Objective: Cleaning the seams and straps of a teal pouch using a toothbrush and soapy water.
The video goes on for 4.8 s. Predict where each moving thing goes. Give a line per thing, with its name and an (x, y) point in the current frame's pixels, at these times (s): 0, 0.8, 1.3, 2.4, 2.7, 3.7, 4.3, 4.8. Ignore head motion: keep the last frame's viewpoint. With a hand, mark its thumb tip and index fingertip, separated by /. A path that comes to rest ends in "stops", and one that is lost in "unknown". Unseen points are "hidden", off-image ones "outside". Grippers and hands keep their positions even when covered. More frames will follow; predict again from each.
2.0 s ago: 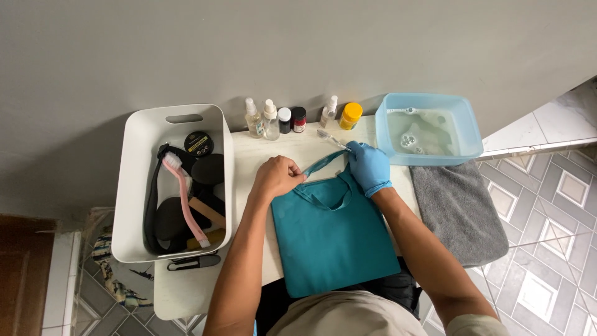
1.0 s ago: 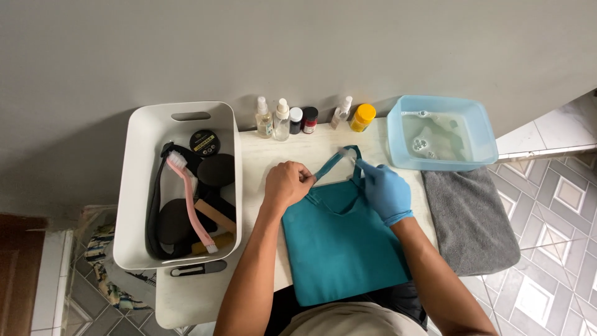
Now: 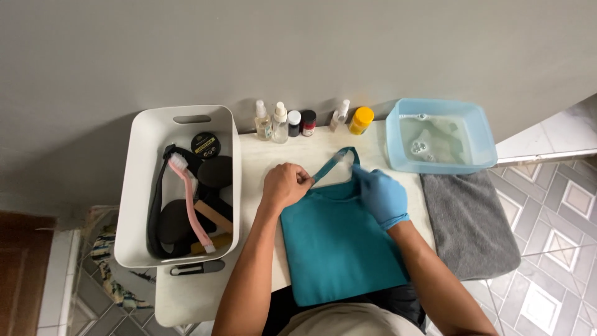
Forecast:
teal fabric pouch with straps: (341, 243) (342, 243) (341, 243) (341, 244) (342, 242) (339, 237) (339, 224) (340, 225)
clear toothbrush: (353, 168) (352, 172) (354, 168) (353, 151) (350, 151) (341, 160) (342, 181) (345, 185)
left hand: (310, 181)/(309, 182) (308, 182)/(307, 182) (308, 182)/(308, 181) (307, 181)/(306, 184) (307, 176)/(303, 177) (312, 165)/(309, 173) (313, 173)/(309, 182) (314, 178)/(309, 183)
right hand: (363, 182)/(355, 173) (359, 188)/(352, 182) (360, 187)/(352, 179) (351, 168)/(359, 159) (355, 169)/(357, 164) (345, 172)/(345, 168) (353, 195)/(345, 185) (350, 199)/(338, 187)

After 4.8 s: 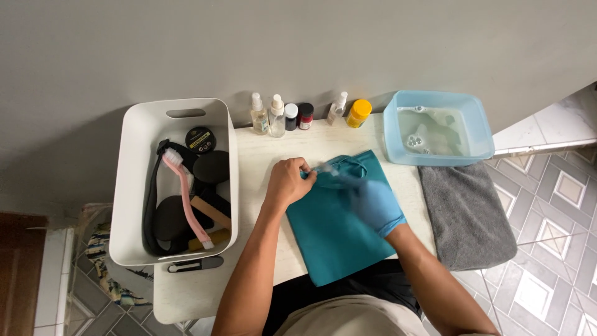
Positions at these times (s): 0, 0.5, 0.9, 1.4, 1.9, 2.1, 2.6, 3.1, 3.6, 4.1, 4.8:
clear toothbrush: (342, 177) (344, 175) (348, 174) (353, 172) (337, 177) (355, 169) (356, 170) (356, 169) (354, 171) (431, 160) (394, 181)
left hand: (311, 171)/(306, 176) (313, 173)/(306, 178) (313, 174)/(307, 177) (313, 174)/(307, 178) (313, 173)/(307, 177) (313, 173)/(307, 177) (313, 173)/(308, 178) (312, 172)/(307, 178) (312, 173)/(307, 179) (322, 171)/(316, 155) (328, 168)/(325, 168)
right hand: (348, 192)/(335, 180) (356, 188)/(343, 179) (357, 186)/(348, 179) (357, 186)/(343, 176) (351, 192)/(339, 180) (360, 183)/(353, 174) (363, 184)/(353, 174) (361, 182)/(352, 173) (357, 187)/(350, 178) (438, 189)/(439, 167) (391, 192)/(395, 182)

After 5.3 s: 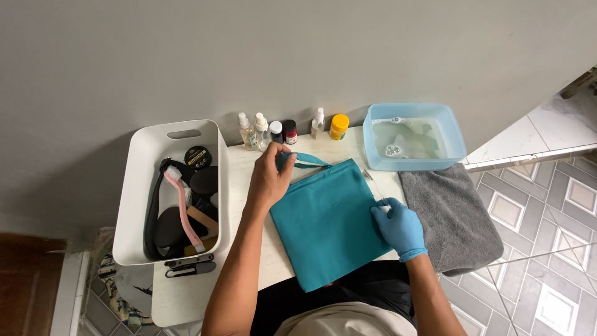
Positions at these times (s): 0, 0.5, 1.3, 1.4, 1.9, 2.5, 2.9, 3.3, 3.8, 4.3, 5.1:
teal fabric pouch with straps: (329, 222) (325, 235) (332, 232) (338, 228) (326, 212) (298, 230) stops
clear toothbrush: (376, 190) (371, 205) (364, 163) (373, 155) (377, 156) (352, 216) (361, 203) (363, 186) (368, 179) (379, 183) (381, 187)
left hand: (293, 154)/(288, 153) (301, 147)/(310, 161) (302, 170)/(305, 159) (294, 167)/(293, 157) (310, 126)/(311, 143) (347, 170)/(344, 173) (342, 177)/(344, 167) (350, 185)/(351, 179) (341, 189)/(352, 188) (346, 187)/(352, 190) (351, 243)/(334, 200)
right hand: (377, 210)/(380, 205) (375, 218)/(380, 215) (351, 172)/(351, 173) (363, 170)/(365, 174) (371, 169)/(371, 179) (347, 234)/(346, 245) (363, 220)/(364, 222) (356, 205)/(362, 197) (368, 200)/(369, 203) (379, 200)/(381, 200) (388, 196)/(387, 199)

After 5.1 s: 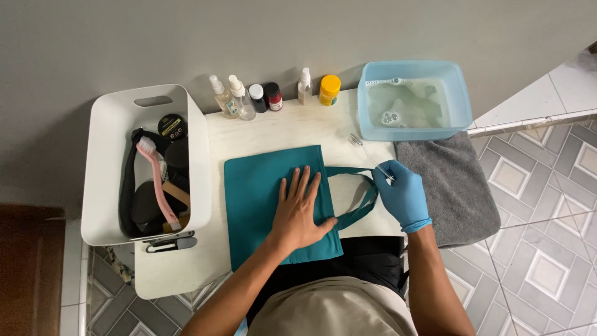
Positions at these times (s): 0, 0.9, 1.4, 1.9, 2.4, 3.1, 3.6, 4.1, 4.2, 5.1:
teal fabric pouch with straps: (283, 205) (281, 189) (282, 185) (283, 175) stops
clear toothbrush: (371, 161) (374, 177) (377, 180) (363, 184) (356, 188) (353, 195) (407, 114) (406, 113) (381, 150) (362, 185)
left hand: (335, 221)/(318, 175) (283, 234)/(306, 213) (276, 242)/(288, 233) (261, 223)/(271, 224) (346, 229)/(345, 214) (353, 215)/(348, 215) (343, 224)/(339, 201) (344, 229)/(343, 219) (345, 231)/(344, 222) (343, 236)/(340, 235)
right hand: (377, 170)/(377, 174) (380, 195)/(374, 192) (382, 197)/(376, 192) (368, 200)/(362, 193) (356, 210)/(348, 201) (352, 220)/(355, 219) (420, 125)/(415, 117) (416, 120)/(408, 108) (397, 155)/(387, 148) (373, 190)/(366, 185)

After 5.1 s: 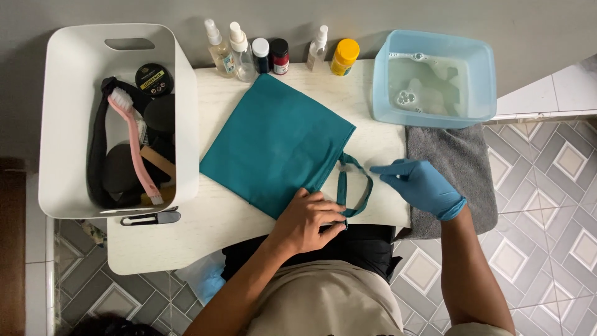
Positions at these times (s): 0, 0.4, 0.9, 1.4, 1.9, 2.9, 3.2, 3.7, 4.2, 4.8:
clear toothbrush: (368, 170) (359, 194) (364, 202) (359, 205) (360, 202) (362, 204) (369, 180) (362, 197) (426, 162) (389, 184)
left hand: (345, 225)/(341, 222) (342, 228)/(341, 227) (344, 227)/(342, 228) (344, 227)/(342, 228) (343, 226)/(342, 228) (343, 226)/(342, 229) (343, 226)/(342, 229) (342, 231)/(346, 224) (352, 192)/(358, 188) (380, 187)/(375, 185)
right hand: (380, 177)/(372, 171) (371, 198)/(362, 191) (376, 202)/(368, 198) (370, 206)/(363, 202) (369, 202)/(362, 199) (375, 203)/(366, 201) (379, 182)/(373, 180) (381, 198)/(373, 193) (414, 184)/(412, 182) (360, 208)/(362, 209)

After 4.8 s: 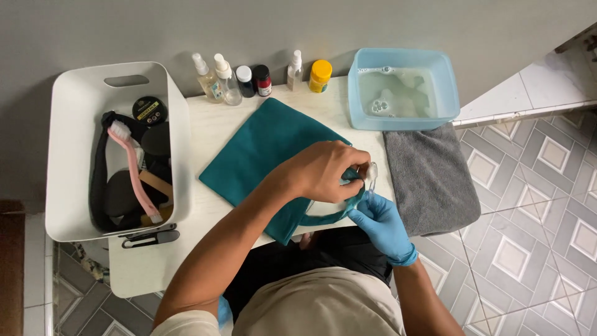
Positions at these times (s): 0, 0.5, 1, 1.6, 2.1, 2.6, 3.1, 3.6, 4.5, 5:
teal fabric pouch with straps: (276, 165) (299, 210) (290, 206) (293, 216) (285, 228) (279, 214) (291, 191) (323, 206) (310, 204) (309, 203)
clear toothbrush: (372, 185) (385, 175) (386, 173) (400, 152) (356, 172) (340, 169) (344, 126) (334, 116) (310, 117) (310, 117)
left hand: (359, 184)/(354, 182) (369, 120)/(362, 122) (350, 91)/(330, 111) (295, 130)/(274, 154) (308, 139)/(301, 159) (289, 118)/(284, 136) (276, 121)/(270, 128) (301, 143)/(293, 149) (272, 131)/(270, 141) (269, 131)/(271, 142)
right hand: (348, 210)/(350, 211) (335, 210)/(334, 175) (341, 193)/(340, 198) (369, 178)/(362, 177) (330, 194)/(337, 199) (316, 182)/(325, 200) (338, 144)/(339, 144) (340, 128)/(341, 126) (320, 128)/(318, 126) (314, 128)/(313, 123)

